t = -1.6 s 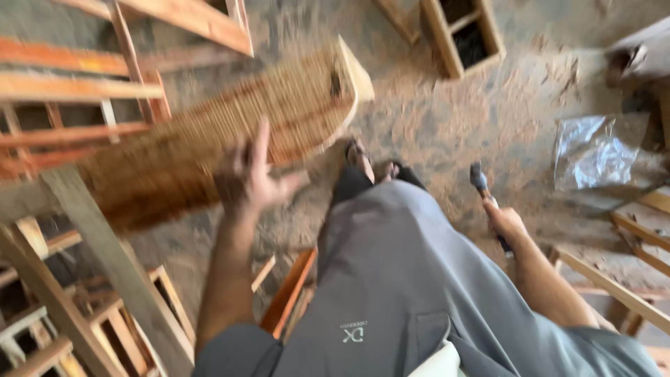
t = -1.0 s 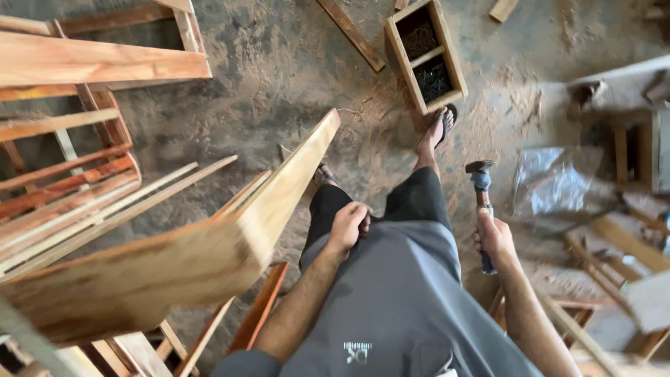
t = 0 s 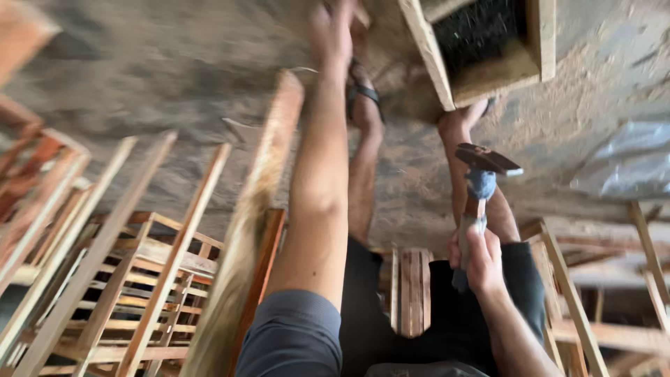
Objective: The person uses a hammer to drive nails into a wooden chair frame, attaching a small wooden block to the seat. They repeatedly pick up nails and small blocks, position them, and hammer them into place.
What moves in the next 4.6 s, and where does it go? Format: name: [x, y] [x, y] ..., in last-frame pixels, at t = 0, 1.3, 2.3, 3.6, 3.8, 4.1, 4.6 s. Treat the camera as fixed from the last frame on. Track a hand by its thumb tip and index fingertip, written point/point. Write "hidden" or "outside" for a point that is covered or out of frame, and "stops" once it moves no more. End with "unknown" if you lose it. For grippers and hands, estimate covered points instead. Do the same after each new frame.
hammer with taped handle: [475, 207] outside outside outside outside outside hidden
long tan wooden slat: [360, 15] outside outside hidden hidden outside outside
right hand: [476, 226]/[455, 240] outside [601, 374]/outside outside outside unknown

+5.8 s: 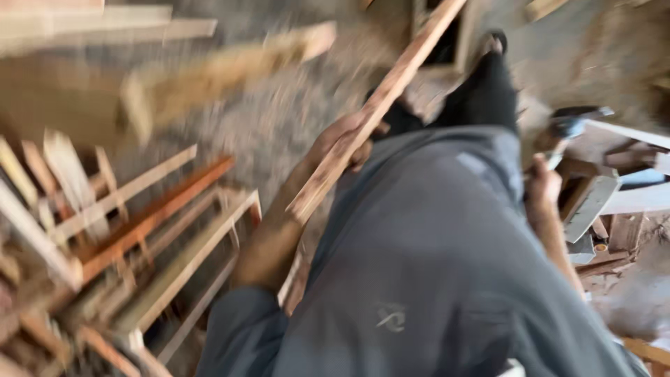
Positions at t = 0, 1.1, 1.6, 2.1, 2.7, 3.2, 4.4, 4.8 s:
hammer with taped handle: [557, 149] [317, 173] [291, 158] [132, 59] [71, 21] outside outside outside
pinkish-brown wooden slat: [379, 103] [285, 143] [274, 140] [170, 140] [170, 105] [171, 73] [166, 58] [138, 76]
left hand: [357, 115]/[384, 130] [260, 133]/[288, 136] [273, 150]/[261, 131] [169, 141]/[158, 137] [165, 107]/[153, 99] [168, 85]/[164, 81] [169, 72]/[165, 72] [139, 80]/[122, 68]
right hand: [538, 145]/[528, 163] [323, 192]/[334, 199] [300, 179]/[314, 185] [182, 120]/[192, 121] [109, 69]/[110, 53] outside outside outside

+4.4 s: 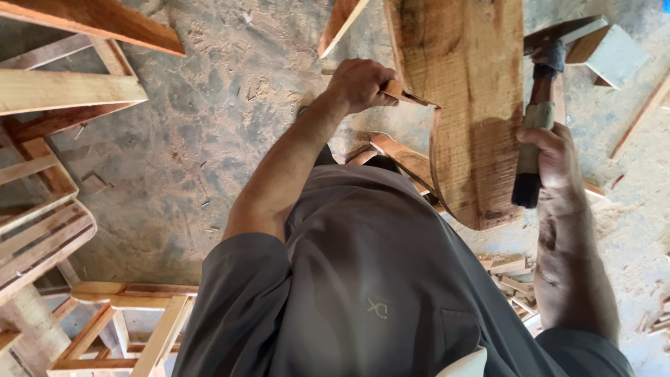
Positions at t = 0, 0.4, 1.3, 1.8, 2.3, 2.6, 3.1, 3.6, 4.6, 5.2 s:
pinkish-brown wooden slat: [398, 91] [394, 86] [393, 86] [393, 85] [392, 83] [394, 84] [392, 84] [392, 84] [392, 87] [379, 83]
left hand: [395, 105]/[387, 94] [409, 108]/[407, 79] [423, 107]/[424, 89] [421, 106]/[424, 87] [418, 104]/[422, 88] [419, 104]/[428, 83] [418, 103]/[429, 80] [417, 103]/[428, 78] [419, 103]/[427, 82] [375, 96]/[364, 82]

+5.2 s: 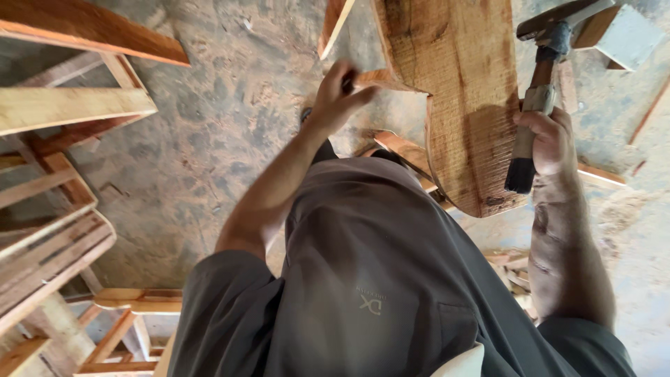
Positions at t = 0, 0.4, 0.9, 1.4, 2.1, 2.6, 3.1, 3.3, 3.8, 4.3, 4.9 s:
hammer with taped handle: [539, 90] [558, 91] [520, 291] [449, 292] [430, 259] [417, 226] [475, 184] [446, 153] [454, 162] [512, 315] hidden
pinkish-brown wooden slat: [377, 80] [403, 83] stops
small metal nail: hidden hidden hidden hidden hidden [428, 57] [426, 75] [427, 77] [427, 79] [432, 77] hidden
left hand: [374, 93]/[362, 80] [320, 153]/[326, 149] [305, 155]/[307, 154] [291, 178]/[295, 176] [438, 56]/[432, 50] [434, 68]/[432, 55] [430, 80]/[427, 71] [431, 83]/[427, 73] [428, 79]/[428, 73] [425, 26]/[452, 11] [428, 34]/[456, 11]
right hand: [527, 112]/[520, 109] [544, 115]/[526, 102] [544, 243]/[545, 222] [413, 297]/[419, 275] [388, 262]/[393, 254] [395, 245]/[391, 231] [453, 207]/[429, 207] [441, 174]/[419, 187] [450, 179]/[425, 189] [485, 235]/[459, 237] [441, 182]/[419, 202]

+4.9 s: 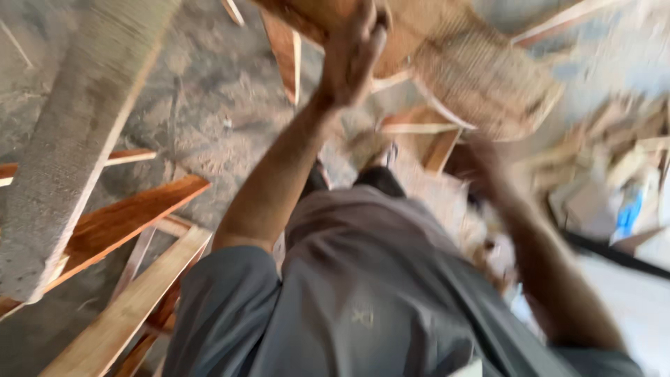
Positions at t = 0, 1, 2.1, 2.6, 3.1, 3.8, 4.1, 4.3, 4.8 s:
hammer with taped handle: hidden [444, 140] [455, 171] [482, 135] [521, 100] [571, 148] [454, 115] [668, 173] [589, 160]
small metal nail: hidden hidden [371, 54] [381, 64] [389, 66] [395, 67] hidden hidden hidden
left hand: [376, 34]/[385, 3] [374, 7]/outside [379, 58]/[375, 53] [385, 63]/[378, 61] [391, 66]/[384, 65] [356, 15]/outside [361, 11]/outside [352, 12]/outside [347, 13]/[365, 19]
right hand: [474, 128]/[467, 156] [453, 147]/[440, 171] [465, 185]/[446, 204] [490, 164]/[472, 179] [477, 120]/[461, 150] [515, 127]/[495, 147] [470, 132]/[464, 158] [515, 137]/[488, 156] [465, 138]/[453, 154]

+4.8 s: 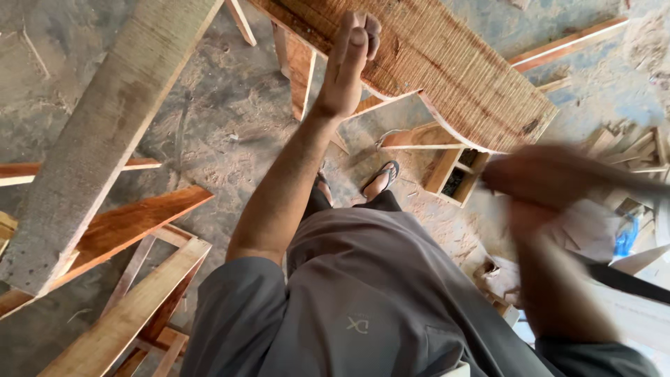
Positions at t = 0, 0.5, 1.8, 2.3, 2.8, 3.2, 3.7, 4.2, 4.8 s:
hammer with taped handle: [581, 176] [415, 227] [545, 263] [525, 161] [522, 175] [538, 168] [612, 189] [590, 224] [560, 230]
orange wooden slat with pale edge: [565, 42] [565, 42] [565, 42] [565, 42] [476, 84] [530, 107] [583, 102] [539, 251] [441, 254]
left hand: [358, 34]/[372, 41] [316, 93]/[313, 97] [487, 176]/[474, 182] [471, 132]/[455, 128] [479, 91]/[469, 76] [520, 140]/[507, 127] [567, 164]/[558, 158] [551, 257]/[540, 251] [454, 243]/[438, 251]
right hand: [464, 153]/[453, 169] [427, 241]/[424, 256] [545, 265]/[531, 277] [523, 163]/[519, 169] [528, 177]/[528, 185] [534, 166]/[533, 174] [603, 185]/[605, 197] [578, 224]/[583, 236] [556, 245]/[564, 250]

